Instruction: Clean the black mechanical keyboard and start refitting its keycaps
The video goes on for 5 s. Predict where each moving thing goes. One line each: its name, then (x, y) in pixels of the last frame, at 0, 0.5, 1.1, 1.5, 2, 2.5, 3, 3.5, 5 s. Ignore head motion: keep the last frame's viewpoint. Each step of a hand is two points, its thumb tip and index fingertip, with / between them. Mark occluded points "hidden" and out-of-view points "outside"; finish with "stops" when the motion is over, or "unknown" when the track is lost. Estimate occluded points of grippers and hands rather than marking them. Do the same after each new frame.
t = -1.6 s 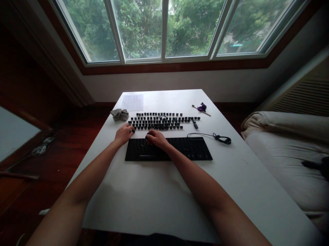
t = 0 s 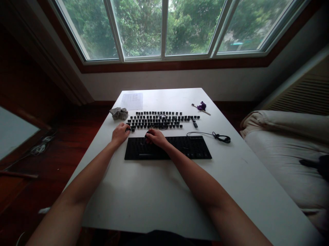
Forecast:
wire keycap puller: (147, 137) (147, 138) (147, 138) (150, 136) (156, 134) (154, 138) (153, 143) (151, 145) (147, 148)
left hand: (129, 131)/(130, 128) (130, 131)/(130, 129) (133, 130)/(133, 128) (137, 136)/(139, 134) (147, 155)/(148, 149) stops
right hand: (146, 135)/(146, 135) (146, 135)/(146, 136) (146, 135)/(147, 136) (149, 131)/(152, 130) (154, 128)/(153, 125) (154, 133)/(154, 136) (151, 142)/(153, 141) (151, 138)/(153, 141) (147, 153)/(147, 152)

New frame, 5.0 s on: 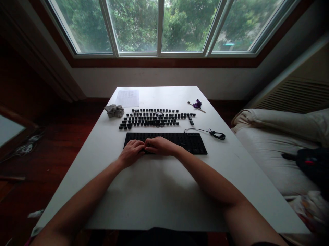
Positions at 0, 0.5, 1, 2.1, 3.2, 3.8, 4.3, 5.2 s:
wire keycap puller: (145, 146) (145, 147) (145, 146) (152, 144) (161, 137) stops
long black spacebar keycap: (145, 151) (144, 151) (143, 150) (142, 146) (142, 128) (144, 128) stops
left hand: (145, 152)/(146, 149) (144, 152)/(145, 149) (143, 152)/(144, 149) (138, 147)/(139, 144) (138, 129)/(138, 127) (139, 129)/(140, 124) (138, 129)/(138, 127) (139, 130)/(140, 128)
right hand: (146, 151)/(146, 150) (145, 152)/(146, 149) (144, 150)/(145, 148) (150, 147)/(150, 147) (158, 138)/(158, 138) stops

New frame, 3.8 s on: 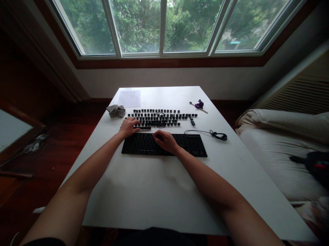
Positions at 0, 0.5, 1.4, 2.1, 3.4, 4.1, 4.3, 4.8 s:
left hand: (139, 129)/(140, 125) (138, 129)/(138, 128) (139, 130)/(140, 128) (141, 129)/(141, 128) (143, 129)/(146, 128) stops

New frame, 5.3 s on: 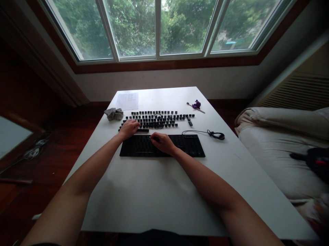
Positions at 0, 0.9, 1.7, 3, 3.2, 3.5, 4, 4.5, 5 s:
wire keycap puller: (155, 139) (156, 137) (160, 133) (160, 138) (161, 137) (156, 138) (152, 144) (152, 146) (156, 146)
left hand: (139, 127)/(140, 127) (137, 131)/(138, 130) (137, 130)/(138, 128) (152, 157)/(153, 146) stops
right hand: (153, 140)/(151, 140) (153, 138)/(152, 137) (161, 127)/(158, 126) (161, 137)/(160, 135) (161, 137)/(161, 136) (155, 142)/(156, 141) (153, 149)/(153, 148) (153, 151)/(152, 150) (154, 149)/(154, 148)

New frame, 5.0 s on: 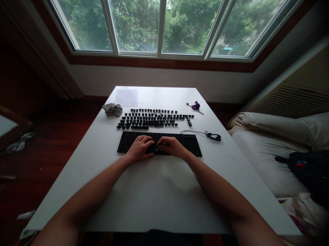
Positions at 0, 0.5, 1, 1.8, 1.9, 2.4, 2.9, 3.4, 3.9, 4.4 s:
wire keycap puller: (160, 144) (167, 136) (166, 134) (163, 136) (163, 136) (162, 136) (163, 138) (163, 140) (163, 137) (163, 137)
small black keycap: (156, 149) (161, 142) (159, 142) (155, 140) (155, 140) (153, 142) (154, 142) (154, 142) (153, 140) (153, 139)
left hand: (154, 155)/(156, 144) (154, 154)/(155, 144) (154, 145)/(155, 140) (153, 144)/(152, 139) (153, 144)/(153, 139) (154, 144)/(154, 142) (154, 143)/(152, 142) (153, 142)/(153, 142) (154, 143)/(154, 139) (153, 143)/(153, 138)
right hand: (158, 148)/(157, 146) (165, 139)/(164, 137) (163, 139)/(161, 137) (162, 138)/(163, 137) (162, 138)/(163, 137) (163, 139)/(163, 137) (160, 140)/(161, 139) (158, 143)/(159, 141) (162, 139)/(162, 138) (162, 139)/(162, 138)

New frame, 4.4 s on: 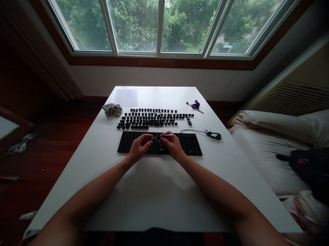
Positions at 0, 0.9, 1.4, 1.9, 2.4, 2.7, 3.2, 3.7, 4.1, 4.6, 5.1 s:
small black keycap: (152, 139) (146, 169) (152, 147) (150, 143) (150, 142) (147, 140) (149, 143) (149, 143) (148, 144) (148, 143) (150, 127)
left hand: (152, 142)/(152, 137) (146, 175)/(150, 167) (151, 157)/(153, 152) (150, 147)/(152, 143) (148, 144)/(152, 141) (146, 140)/(150, 140) (149, 147)/(153, 143) (148, 146)/(153, 141) (149, 146)/(153, 144) (147, 145)/(153, 143) (150, 128)/(153, 127)
right hand: (161, 138)/(162, 138) (164, 135)/(166, 135) stops

